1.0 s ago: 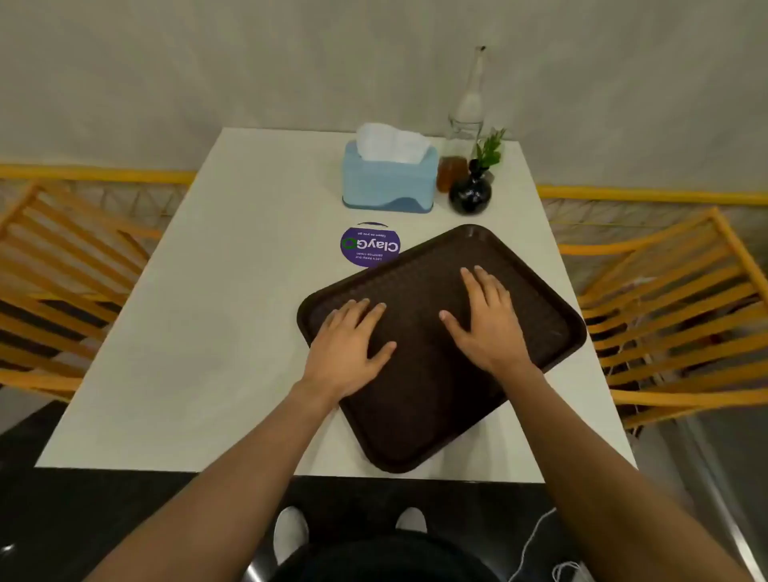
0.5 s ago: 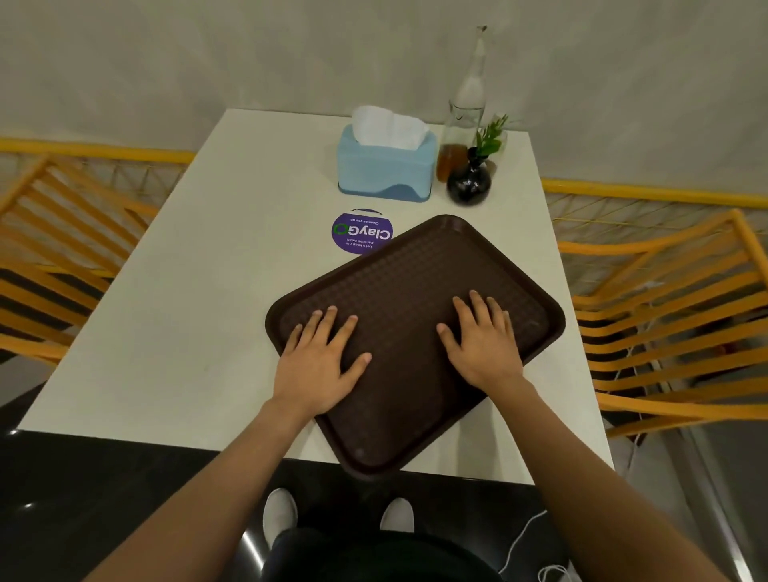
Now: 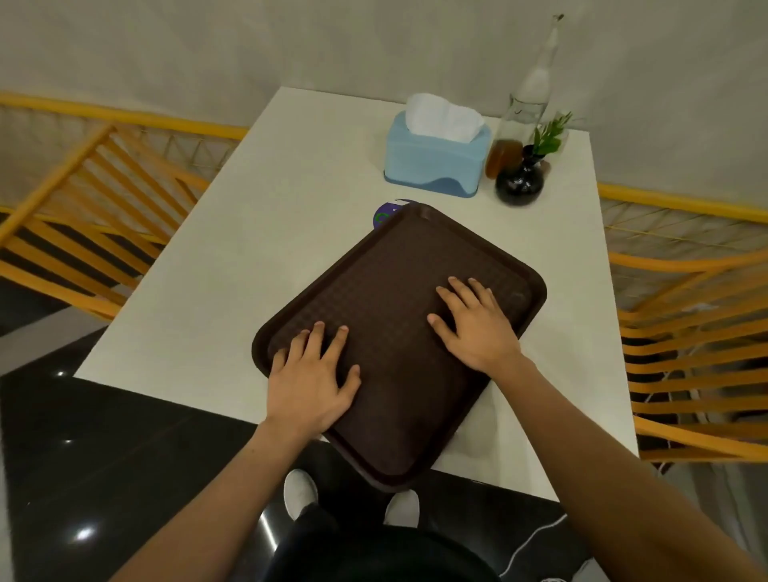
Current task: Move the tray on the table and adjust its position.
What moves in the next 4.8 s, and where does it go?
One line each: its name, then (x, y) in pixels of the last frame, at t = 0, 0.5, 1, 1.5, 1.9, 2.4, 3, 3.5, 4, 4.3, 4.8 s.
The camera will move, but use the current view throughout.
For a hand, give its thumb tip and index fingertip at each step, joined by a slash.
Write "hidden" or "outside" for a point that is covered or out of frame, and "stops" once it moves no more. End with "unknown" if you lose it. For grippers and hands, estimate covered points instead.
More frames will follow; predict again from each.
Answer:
dark brown plastic tray: (401, 336) (396, 334) (371, 333) (322, 315) (283, 298) (272, 291) (262, 262) (261, 257) (276, 250) (273, 256) (271, 255)
left hand: (358, 364)/(340, 328) (308, 324)/(317, 298) (271, 321)/(277, 294) (215, 323)/(217, 294) (177, 316)/(174, 288) (170, 308)/(172, 283) (164, 262)/(171, 244) (166, 263)/(170, 232) (182, 255)/(185, 226) (180, 262)/(183, 233) (178, 262)/(181, 233)
right hand: (434, 314)/(442, 287) (461, 318)/(478, 292) (457, 331)/(480, 309) (398, 293)/(414, 276) (350, 269)/(369, 257) (345, 303)/(362, 272) (324, 285)/(343, 260) (314, 293)/(332, 271) (331, 288)/(350, 261) (328, 296)/(347, 268) (325, 294)/(344, 267)

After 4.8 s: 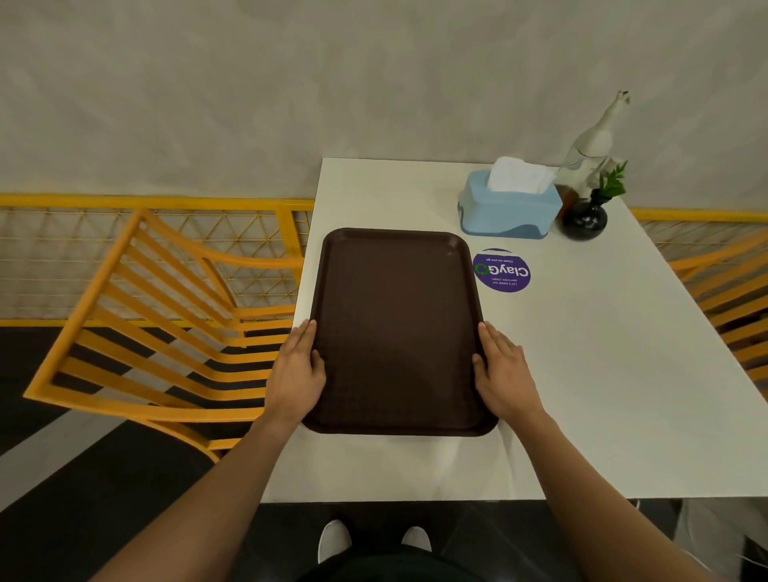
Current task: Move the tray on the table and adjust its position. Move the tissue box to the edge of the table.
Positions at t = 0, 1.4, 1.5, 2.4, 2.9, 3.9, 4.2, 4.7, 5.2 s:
light blue tissue box: (509, 204) (509, 204) (509, 204) (510, 205) (511, 204) (408, 168) (371, 162) (362, 177) (358, 168)
left hand: (316, 350)/(309, 320) (437, 247)/(421, 213) (459, 233)/(437, 202) (503, 227)/(473, 195) (500, 218)/(478, 193) (389, 183)/(370, 154) (350, 177)/(331, 147) (342, 187)/(325, 162) (342, 186)/(321, 167)
right hand: (478, 352)/(483, 323) (531, 277)/(547, 252) (548, 255)/(564, 231) (531, 226)/(556, 198) (534, 226)/(551, 202) (430, 189)/(449, 164) (388, 179)/(410, 151) (377, 189)/(397, 168) (375, 179)/(390, 161)

